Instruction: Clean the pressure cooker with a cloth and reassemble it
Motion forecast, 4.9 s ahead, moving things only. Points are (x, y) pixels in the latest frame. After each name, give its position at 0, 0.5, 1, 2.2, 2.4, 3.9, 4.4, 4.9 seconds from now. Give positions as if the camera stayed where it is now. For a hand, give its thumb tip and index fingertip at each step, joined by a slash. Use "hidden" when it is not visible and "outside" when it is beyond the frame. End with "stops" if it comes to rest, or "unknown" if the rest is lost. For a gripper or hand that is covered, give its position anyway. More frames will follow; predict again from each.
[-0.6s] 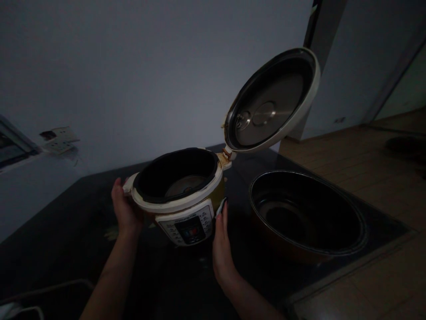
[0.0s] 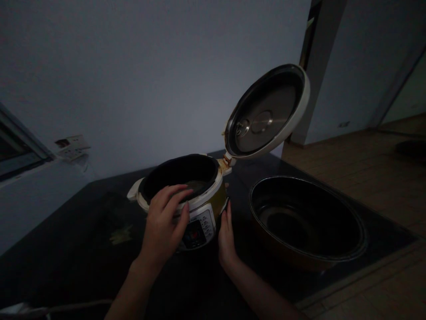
black cloth with white trim: (224, 206) (225, 190) (225, 182) hidden hidden (224, 187) stops
left hand: (185, 204)/(192, 193) (207, 194)/(204, 185) (208, 193)/(203, 188) (201, 201)/(196, 192) stops
right hand: (225, 210)/(229, 200) (222, 198)/(227, 185) (225, 183)/(224, 176) (223, 179)/(217, 174) (225, 173)/(219, 169) (227, 186)/(219, 183) (224, 200)/(221, 192) (226, 187)/(219, 184)

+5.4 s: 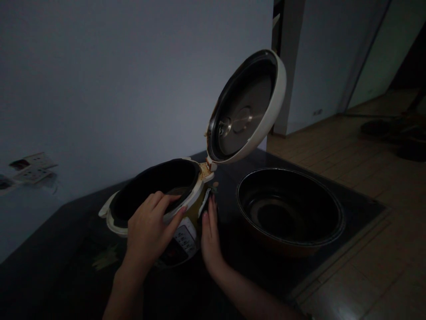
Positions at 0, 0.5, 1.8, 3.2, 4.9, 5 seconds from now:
white and gold pressure cooker with hinged lid: (161, 210) (162, 210) (162, 210) (160, 225) stops
black cloth with white trim: (205, 203) (211, 187) (205, 217) (228, 263) (228, 293) (213, 300)
left hand: (184, 206)/(178, 200) (183, 206)/(178, 200) (184, 205)/(180, 197) (202, 275)/(215, 261) (215, 296)/(224, 287) (232, 278)/(242, 270)
right hand: (204, 214)/(207, 198) (212, 186)/(206, 182) (203, 228)/(207, 206) unknown

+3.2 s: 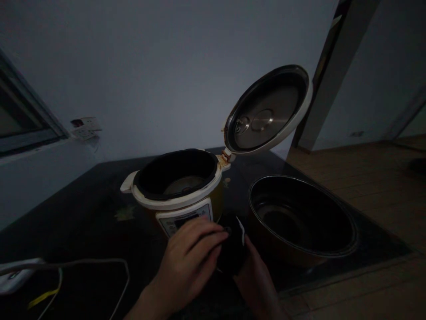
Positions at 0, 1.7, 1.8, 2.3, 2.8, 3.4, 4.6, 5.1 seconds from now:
copper-colored inner pot with black interior: (301, 220) (301, 220) (301, 220) (301, 221) (300, 219) (300, 220) hidden (192, 157)
black cloth with white trim: (231, 244) (221, 273) (208, 272) stops
left hand: (212, 241)/(226, 233) (211, 268)/(221, 265) (231, 258)/(241, 255) (252, 204)/(249, 193) (256, 205)/(249, 194) (268, 219)/(249, 191) unknown

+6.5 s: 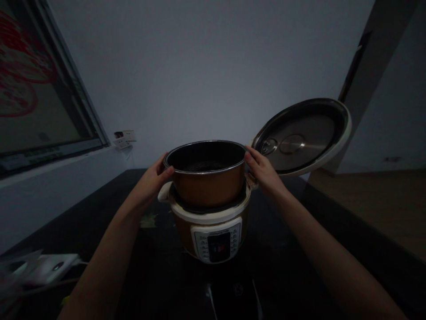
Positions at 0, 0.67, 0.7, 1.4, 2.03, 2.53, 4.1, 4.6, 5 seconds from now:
copper-colored inner pot with black interior: (207, 173) (207, 179) (207, 180) (208, 185) (210, 188) stops
left hand: (177, 166)/(183, 154) (181, 177)/(185, 165) (182, 178)/(185, 165) (184, 189)/(185, 171) (184, 195)/(183, 175) (183, 198)/(184, 176) (158, 174)/(159, 171) stops
right hand: (243, 152)/(237, 145) (241, 166)/(236, 157) (241, 166)/(236, 158) (239, 173)/(234, 171) (240, 180)/(238, 182) (239, 182)/(236, 183) unknown

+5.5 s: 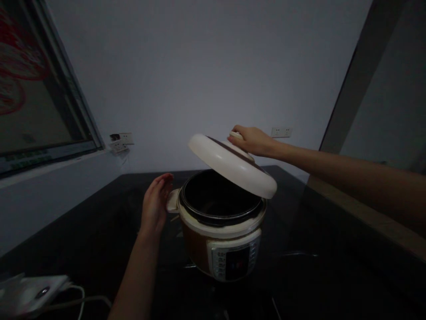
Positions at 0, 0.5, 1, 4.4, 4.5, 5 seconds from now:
left hand: (166, 180)/(168, 177) (165, 179)/(168, 175) (166, 179)/(169, 175) (174, 179)/(176, 177) (175, 179)/(177, 177) (169, 180)/(169, 177)
right hand: (229, 138)/(231, 136) (210, 160)/(215, 155) (205, 170)/(210, 162) (203, 176)/(203, 170) (203, 177)/(203, 170) (212, 161)/(204, 152)

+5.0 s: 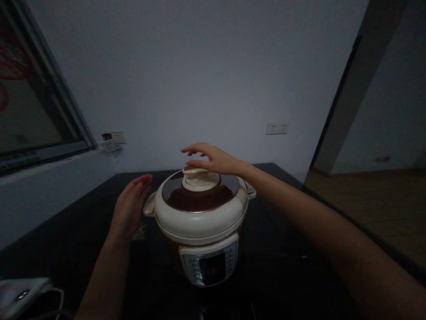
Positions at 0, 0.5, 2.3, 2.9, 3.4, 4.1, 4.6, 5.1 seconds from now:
white and gold pressure cooker with hinged lid: (202, 225) (204, 227) (214, 207) (230, 205) stops
left hand: (145, 183)/(147, 179) (150, 197)/(159, 191) unknown
right hand: (188, 163)/(181, 153) (253, 174)/(242, 180) (275, 170)/(255, 168) (287, 173)/(278, 176) (283, 175)/(278, 178) (285, 176)/(279, 180) stops

